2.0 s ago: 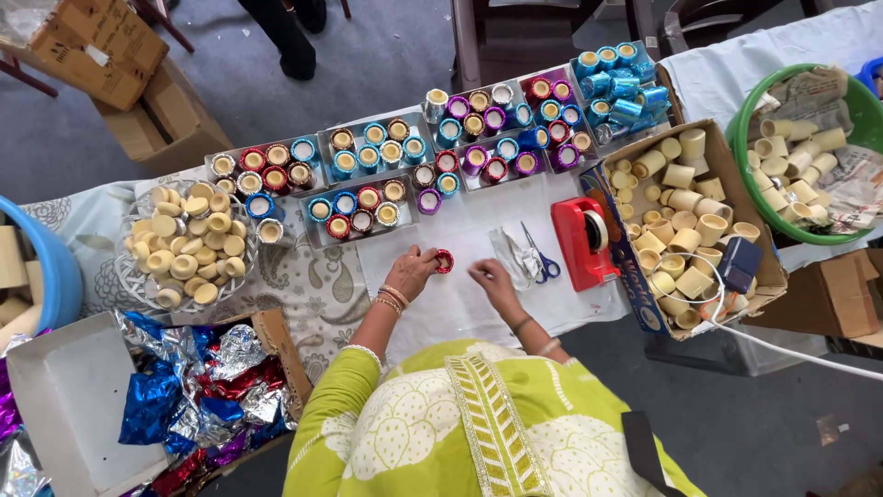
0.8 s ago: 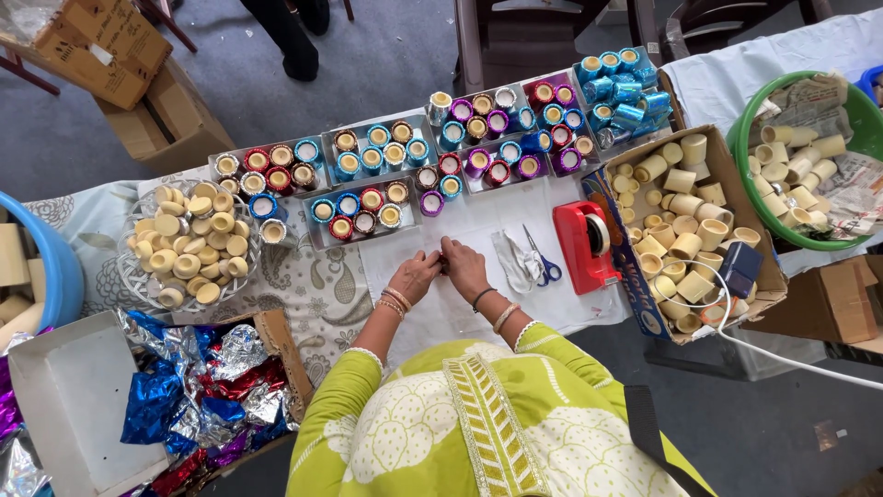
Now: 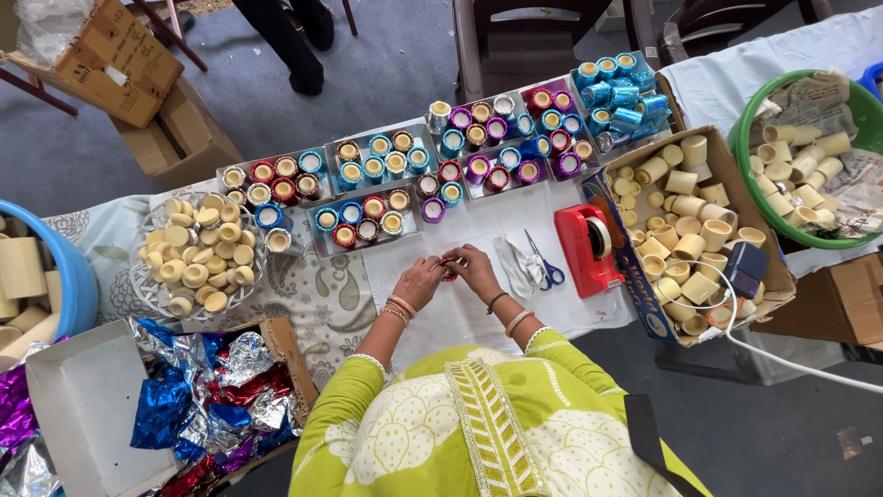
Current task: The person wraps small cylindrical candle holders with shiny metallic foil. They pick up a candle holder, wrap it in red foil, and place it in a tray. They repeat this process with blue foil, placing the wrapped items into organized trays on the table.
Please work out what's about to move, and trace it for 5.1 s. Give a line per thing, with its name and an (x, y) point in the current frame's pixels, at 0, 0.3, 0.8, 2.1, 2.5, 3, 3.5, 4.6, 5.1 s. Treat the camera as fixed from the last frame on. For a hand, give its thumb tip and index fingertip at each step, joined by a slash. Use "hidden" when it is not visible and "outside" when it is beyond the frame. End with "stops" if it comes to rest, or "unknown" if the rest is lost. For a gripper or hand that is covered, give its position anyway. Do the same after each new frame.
left hand: (438, 278)/(442, 271) (437, 262)/(439, 253) (443, 263)/(441, 261) (444, 267)/(441, 270) (443, 269)/(443, 270) (430, 275)/(429, 263) (445, 266)/(442, 251) (220, 263)/(220, 257) (197, 240)/(196, 216)
right hand: (447, 263)/(444, 256) (449, 267)/(445, 256) (452, 258)/(448, 254) (452, 267)/(453, 256) (451, 271)/(454, 266) (473, 270)/(471, 262) (464, 292)/(461, 266) (471, 302)/(469, 298) unknown

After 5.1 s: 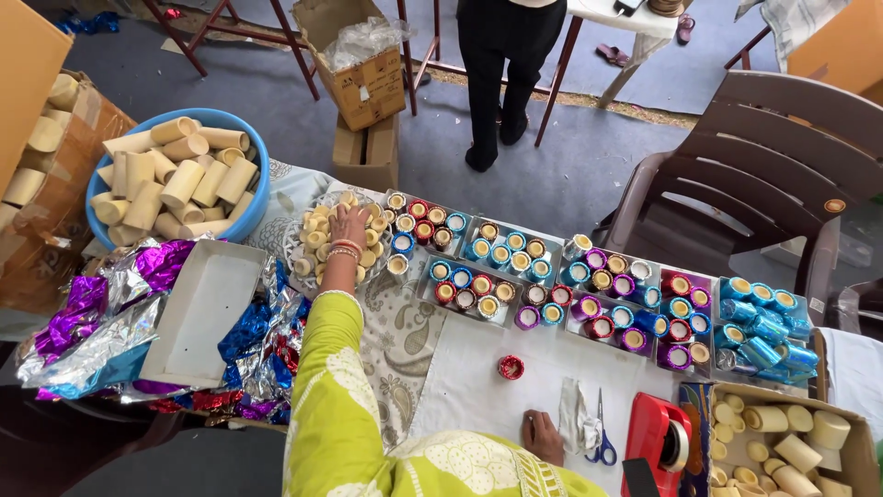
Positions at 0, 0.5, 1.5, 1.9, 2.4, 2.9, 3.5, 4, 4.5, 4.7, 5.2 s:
red foil-wrapped candle holder: (510, 367) (510, 367) (510, 367) (510, 367) (513, 362) (514, 360) (514, 363) (545, 353) (553, 341) (553, 339) (559, 333)
small round wooden cap: hidden hidden (467, 320) (516, 364) (517, 360) (517, 359) (516, 362) (547, 352) (555, 339) (554, 338) (561, 332)
left hand: (359, 226)/(370, 209) (353, 225)/(356, 220) (471, 329)/(469, 315) (516, 379)/(526, 358) (509, 376)/(522, 364) (503, 383)/(521, 364) (497, 386)/(505, 354) (471, 401)/(479, 361) stops

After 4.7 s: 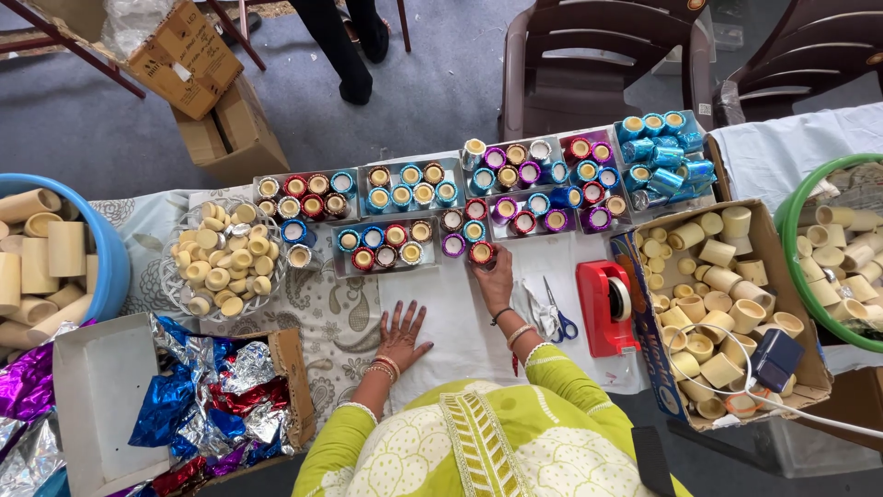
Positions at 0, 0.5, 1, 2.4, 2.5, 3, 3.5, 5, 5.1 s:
bare wooden candle holder: hidden hidden hidden hidden hidden (697, 238) (590, 285) (439, 331) (445, 326)
white wiping cloth: (542, 313) (542, 313) (542, 313) (542, 313) (542, 313) (542, 313) (542, 313) (460, 321) (434, 315)
left hand: (432, 345)/(424, 306) (433, 343)/(426, 304) (433, 339)/(428, 300) (436, 336)/(429, 297) (437, 335)/(429, 297) (439, 337)/(431, 300) (442, 331)/(434, 294) (454, 340)/(444, 313) (460, 337)/(453, 317)
right hand: (469, 261)/(491, 243) (488, 283)/(506, 266) (616, 285)/(625, 277) (701, 245)/(737, 229) (694, 248)/(736, 228) (679, 236)/(715, 230) (576, 276)/(591, 280) (465, 305)/(462, 295) (450, 319)/(445, 312)

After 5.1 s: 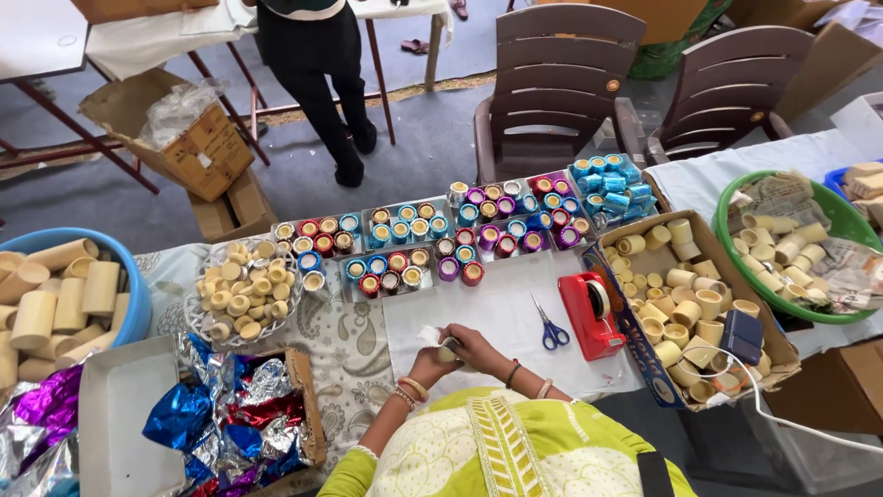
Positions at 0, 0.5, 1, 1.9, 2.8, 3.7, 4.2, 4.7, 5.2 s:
bare wooden candle holder: (447, 353) (449, 358) (456, 343) (463, 336) (442, 327) (419, 325) stops
white wiping cloth: (436, 340) (454, 353) (476, 356) (478, 349) (539, 292) (518, 297) (516, 309) stops
left hand: (462, 364)/(453, 348) (459, 373)/(454, 342) (462, 352)/(450, 324) (473, 354)/(458, 324) (436, 357)/(426, 323) (369, 411)/(369, 401) (274, 388)/(277, 383) (262, 401)/(256, 388) (244, 393)/(230, 384)
right hand: (452, 340)/(447, 334) (465, 362)/(451, 354) (469, 344)/(459, 337) (480, 333)/(471, 339) (546, 309)/(539, 289) (532, 317)/(522, 307) (488, 365)/(491, 361) stops

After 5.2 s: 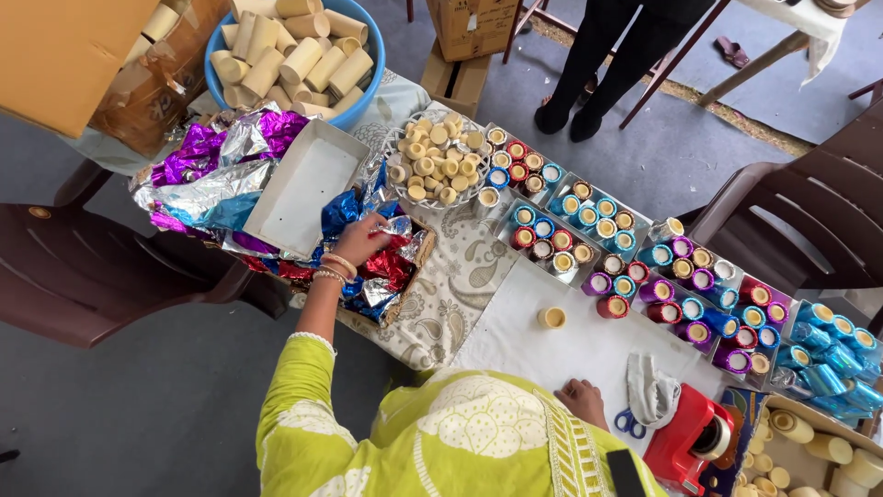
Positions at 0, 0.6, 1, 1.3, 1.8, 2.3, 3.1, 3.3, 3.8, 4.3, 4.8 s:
blue foil sheet: hidden hidden hidden (381, 292) (404, 290) (450, 276) (509, 276) (534, 289) (570, 322) (571, 331) (540, 335)
crumpled red and silver foil bunch: (388, 254) (384, 245) (383, 250) (361, 234) (373, 237) (355, 242) (368, 251) (376, 240) (375, 244) (384, 249) (384, 249)
left hand: (387, 238)/(384, 223) (366, 233)/(369, 220) (373, 257)/(373, 245) (354, 238)/(353, 221) (373, 248)/(375, 238) (352, 252)/(342, 241) (383, 268)/(385, 256) (391, 261)/(394, 247) (389, 272)/(389, 250) (379, 239)/(382, 230) (527, 342)/(531, 307)
right hand: (555, 392)/(564, 397) (557, 390)/(568, 395) (560, 381)/(567, 382) (534, 326)/(539, 324) (412, 300)/(414, 263) (449, 264)/(452, 256) (513, 293)/(522, 265) (537, 309)/(551, 279) (570, 342)/(586, 316) (576, 349)/(591, 325) (550, 355)/(563, 324)

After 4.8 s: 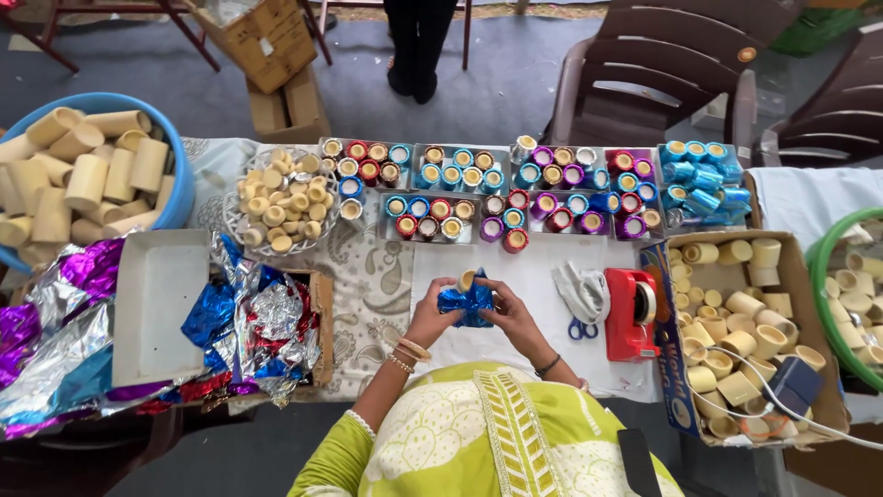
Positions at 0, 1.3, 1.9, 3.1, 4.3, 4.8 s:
blue foil sheet: (466, 302) (484, 270) (472, 275) (482, 309) (483, 327) (485, 320)
left hand: (461, 314)/(449, 281) (465, 306)/(465, 270) (465, 294)/(466, 272) (457, 299)/(449, 298) (486, 294)/(483, 291) (485, 293)/(482, 289)
right hand: (480, 315)/(476, 282) (496, 304)/(500, 272) (496, 305)/(496, 277) (501, 298)/(498, 290) (490, 310)/(500, 284) (487, 310)/(498, 289)

